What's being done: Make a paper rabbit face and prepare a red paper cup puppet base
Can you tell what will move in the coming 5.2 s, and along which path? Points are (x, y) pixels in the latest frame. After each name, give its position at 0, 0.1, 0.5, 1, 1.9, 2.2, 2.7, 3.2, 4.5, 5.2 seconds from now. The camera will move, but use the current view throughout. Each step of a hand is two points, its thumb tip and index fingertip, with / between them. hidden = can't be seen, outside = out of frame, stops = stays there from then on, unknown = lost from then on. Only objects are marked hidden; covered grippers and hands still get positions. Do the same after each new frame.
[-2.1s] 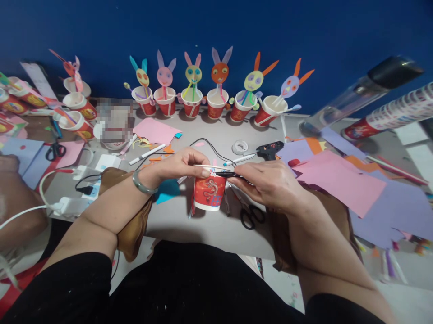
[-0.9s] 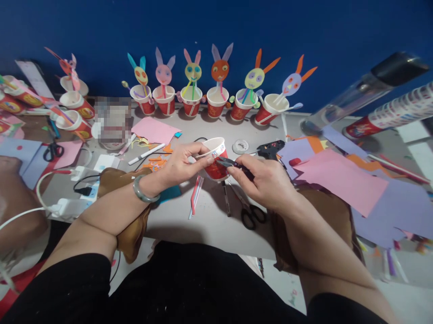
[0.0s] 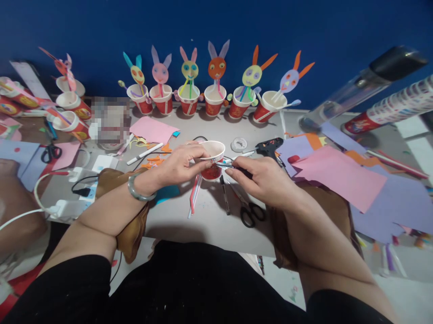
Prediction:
red paper cup: (212, 161) (212, 161) (212, 163) (211, 161) (215, 163) (216, 162) (213, 167) (211, 184) (210, 189) (213, 170)
small black snips: (232, 166) (232, 166) (230, 164) (231, 164) (226, 162) (226, 161) (242, 158) (229, 170) (226, 173) (232, 164)
left hand: (215, 163)/(206, 167) (215, 163)/(207, 167) (215, 160)/(209, 164) (215, 160)/(208, 163) (215, 156)/(209, 161) (216, 156)/(209, 160) (212, 155)/(207, 160) (219, 173)/(206, 175) (214, 179)/(205, 179) (215, 160)/(207, 161)
right hand: (227, 169)/(238, 177) (227, 169)/(239, 178) (227, 167)/(239, 178) (226, 167)/(238, 176) (222, 163)/(229, 173) (223, 163)/(227, 171) (232, 162)/(237, 163) (230, 174)/(235, 172) (228, 177)/(235, 182) (226, 168)/(233, 171)

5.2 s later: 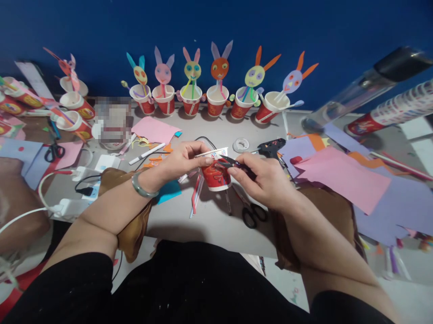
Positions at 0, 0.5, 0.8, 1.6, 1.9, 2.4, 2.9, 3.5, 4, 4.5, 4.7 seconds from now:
red paper cup: (216, 171) (219, 171) (220, 172) (220, 160) (219, 154) (219, 152) (220, 153) (220, 153) (220, 158) (218, 176) (217, 178)
small black snips: (234, 165) (230, 164) (230, 165) (238, 159) (233, 161) (229, 161) (228, 160) (227, 159) (231, 161) (233, 167) (233, 169)
right hand: (228, 169)/(236, 172) (227, 167)/(227, 166) (225, 168)/(225, 166) (231, 160)/(237, 167) (227, 163)/(232, 161) (224, 164)/(232, 162) (226, 164)/(233, 164) (227, 163)/(233, 165) (228, 163)/(236, 166) (230, 170)/(235, 167) (231, 171)/(234, 169)

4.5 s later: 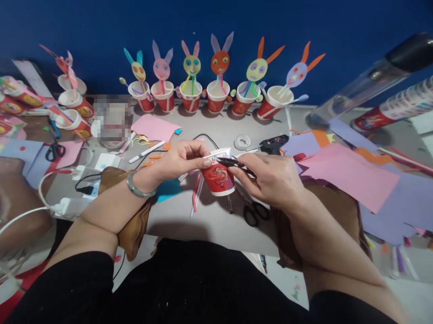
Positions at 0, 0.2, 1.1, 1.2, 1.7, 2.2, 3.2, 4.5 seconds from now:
red paper cup: (219, 174) (218, 177) (218, 183) (217, 185) (216, 190) (215, 194) (219, 169) (211, 147)
small black snips: (234, 165) (234, 167) (233, 169) (234, 170) (230, 173) (229, 177) (232, 164) (247, 165)
left hand: (218, 162)/(206, 164) (217, 164)/(206, 166) (215, 168)/(205, 168) (215, 169)/(205, 168) (220, 177)/(207, 174) (216, 178)/(207, 178) (222, 168)/(217, 167) (210, 158)/(211, 159)
right hand: (231, 168)/(236, 165) (232, 169)/(235, 167) (235, 172)/(241, 173) (235, 172)/(241, 174) (234, 177)/(241, 178) (233, 181)/(242, 183) (222, 166)/(222, 163) (231, 161)/(234, 171)

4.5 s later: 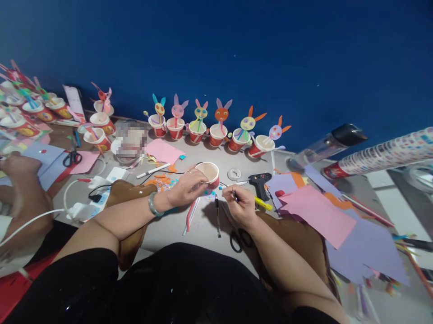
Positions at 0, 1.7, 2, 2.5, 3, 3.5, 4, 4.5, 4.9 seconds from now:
red paper cup: (208, 176) (215, 184) (215, 179) (216, 177) (213, 173) (215, 177) (212, 173) (210, 176) (215, 173)
small black snips: (235, 195) hidden (228, 180) (234, 173) (232, 175) (232, 181) (234, 174) (232, 180) (228, 180)
left hand: (207, 185)/(207, 186) (207, 175)/(204, 179) (209, 181)/(209, 176) (216, 173)/(213, 169) (212, 169)/(211, 167) (212, 171)/(213, 172) (211, 165)/(207, 167) stops

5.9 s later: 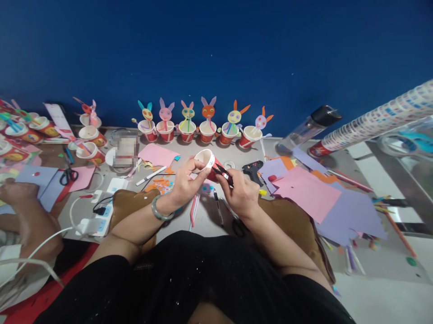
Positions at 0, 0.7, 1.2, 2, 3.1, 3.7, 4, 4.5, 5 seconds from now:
red paper cup: (209, 165) (214, 163) (215, 165) (214, 168) (206, 189) (204, 192) (204, 193) (203, 194) (201, 197)
small black snips: (224, 174) (223, 174) (222, 174) (223, 173) (224, 179) (221, 181) (221, 182) stops
left hand: (211, 167)/(205, 172) (212, 171)/(207, 173) (211, 171)/(206, 175) (212, 170)/(207, 176) (210, 175)/(204, 179) (209, 176)/(201, 181) (207, 178)/(202, 182) (207, 179)/(201, 183) (208, 182)/(199, 185)
right hand: (218, 176)/(222, 172) (218, 177)/(221, 173) (218, 177)/(221, 175) (219, 175)/(225, 175) (219, 183)/(226, 178) (217, 185)/(224, 182) (218, 186)/(224, 184) stops

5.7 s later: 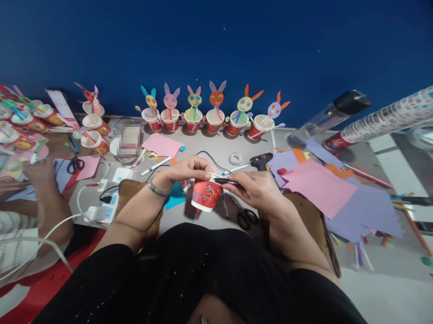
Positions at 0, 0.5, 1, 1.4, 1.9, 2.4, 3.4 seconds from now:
red paper cup: (206, 193) (206, 192) (207, 190) (212, 180) (216, 170) (216, 164) (218, 164)
small black snips: (224, 181) (224, 180) (225, 178) (249, 165) (236, 169) (231, 171) (233, 172)
left hand: (215, 179)/(208, 181) (214, 178)/(207, 181) (215, 176)/(206, 178) (215, 166)/(209, 170) (215, 157)/(209, 164) (219, 160)/(214, 165) (222, 163)/(216, 168)
right hand: (224, 184)/(231, 182) (224, 184)/(229, 182) (224, 180)/(228, 180) (246, 169)/(245, 170) (227, 171)/(232, 174) (225, 171)/(231, 172) (226, 171)/(233, 177)

